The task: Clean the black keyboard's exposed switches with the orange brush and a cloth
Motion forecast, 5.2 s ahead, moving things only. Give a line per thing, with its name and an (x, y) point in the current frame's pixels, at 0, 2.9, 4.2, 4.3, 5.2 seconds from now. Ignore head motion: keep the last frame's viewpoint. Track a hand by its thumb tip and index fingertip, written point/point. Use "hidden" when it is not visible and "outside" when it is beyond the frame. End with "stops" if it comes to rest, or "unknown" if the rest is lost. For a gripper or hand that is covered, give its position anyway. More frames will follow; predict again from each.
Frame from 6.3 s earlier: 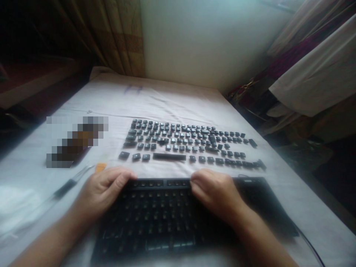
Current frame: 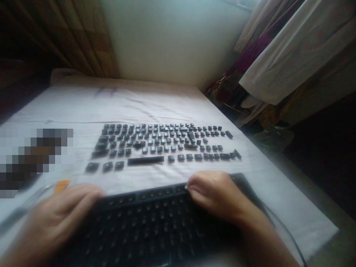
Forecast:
small white cleaning wad: (186, 188) (193, 185) (199, 184) stops
right hand: (194, 187)/(191, 192) (200, 184)/(197, 189) (205, 184)/(203, 188) stops

